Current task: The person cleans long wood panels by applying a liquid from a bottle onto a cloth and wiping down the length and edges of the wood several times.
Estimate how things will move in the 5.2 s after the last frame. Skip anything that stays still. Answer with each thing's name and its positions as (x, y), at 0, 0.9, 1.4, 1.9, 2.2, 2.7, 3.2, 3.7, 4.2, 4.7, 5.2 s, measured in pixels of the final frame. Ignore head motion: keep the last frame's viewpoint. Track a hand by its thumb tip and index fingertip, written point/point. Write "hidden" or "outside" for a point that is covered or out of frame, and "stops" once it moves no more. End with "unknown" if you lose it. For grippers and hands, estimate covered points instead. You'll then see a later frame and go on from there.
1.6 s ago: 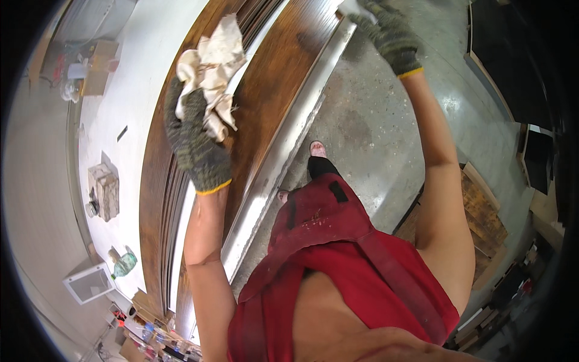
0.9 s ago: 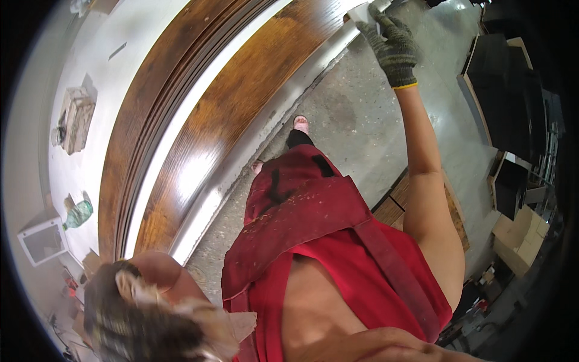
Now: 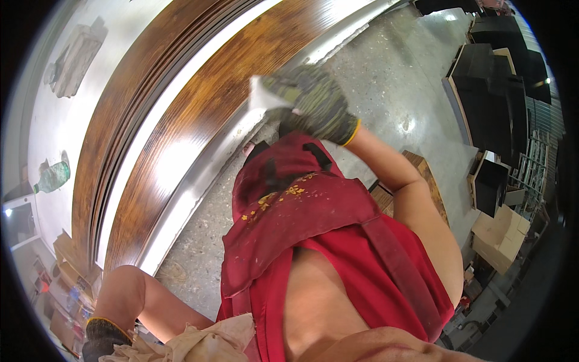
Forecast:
stained cream cloth: (201, 344) (242, 355) (239, 307) (230, 298) (219, 300) (231, 286) (177, 315) (129, 304) (128, 300) stops
white sponge block: (264, 93) (291, 65) (184, 171) (137, 247) (192, 163) (129, 257) (141, 231) (122, 264) (118, 295) (122, 285) (115, 306)
left hand: (174, 302)/(161, 302) (218, 291)/(205, 290) (217, 286)/(206, 284) (220, 296)/(212, 293) (222, 298)/(216, 296) (223, 295)/(216, 292) (168, 320)/(160, 319) (109, 302)/(101, 297) (111, 298)/(102, 293) (116, 303)/(109, 296) (115, 301)/(109, 294)
right hand: (270, 118)/(267, 79) (306, 78)/(287, 52) (204, 175)/(175, 168) (152, 249)/(130, 244) (212, 168)/(180, 162) (141, 258)/(122, 252) (153, 232)/(129, 230) (131, 265)/(114, 263) (124, 295)/(113, 293) (129, 286)/(114, 285) (119, 305)/(110, 305)

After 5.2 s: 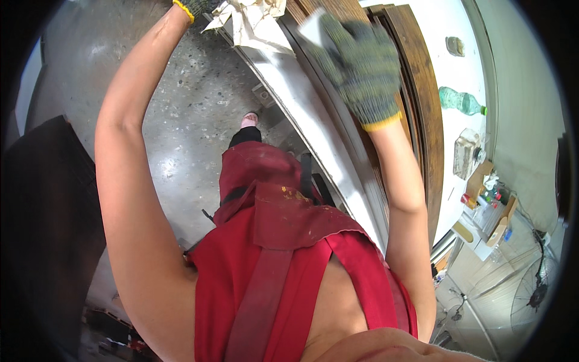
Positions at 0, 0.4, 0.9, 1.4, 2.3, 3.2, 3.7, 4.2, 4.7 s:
stained cream cloth: (253, 22) (216, 68) (219, 99) (227, 107) (231, 78) (339, 124) (388, 167) outside (394, 165)
white sponge block: (314, 28) outside (292, 5) (310, 23) (342, 62) (418, 226) (425, 202) stops
left hand: outside (215, 35)/(232, 26) (213, 68)/(227, 59) (222, 77)/(239, 66) (212, 81)/(229, 70) (344, 158)/(367, 134) (389, 183)/(403, 167) outside (392, 160)/(415, 152)
right hand: (315, 48)/(330, 19) (273, 1)/outside (295, 19)/outside (313, 39)/(315, 11) (327, 81)/(343, 57) (412, 228)/(425, 223) (424, 206)/(430, 201) (422, 205)/(427, 199) (421, 205)/(426, 199)

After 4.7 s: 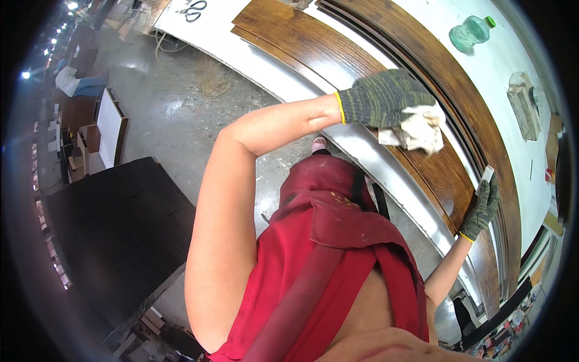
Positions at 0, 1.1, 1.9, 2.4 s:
stained cream cloth: (418, 129) (423, 131) (447, 214) (429, 239)
white sponge block: (487, 176) (491, 173) (501, 212) (460, 153)
left hand: (407, 119)/(429, 101) (424, 139)/(432, 108) (459, 201)/(472, 178) (457, 172)/(463, 143)
right hand: (485, 183)/(492, 175) (489, 180)/(500, 174) (486, 226)/(505, 219) (463, 188)/(478, 180)

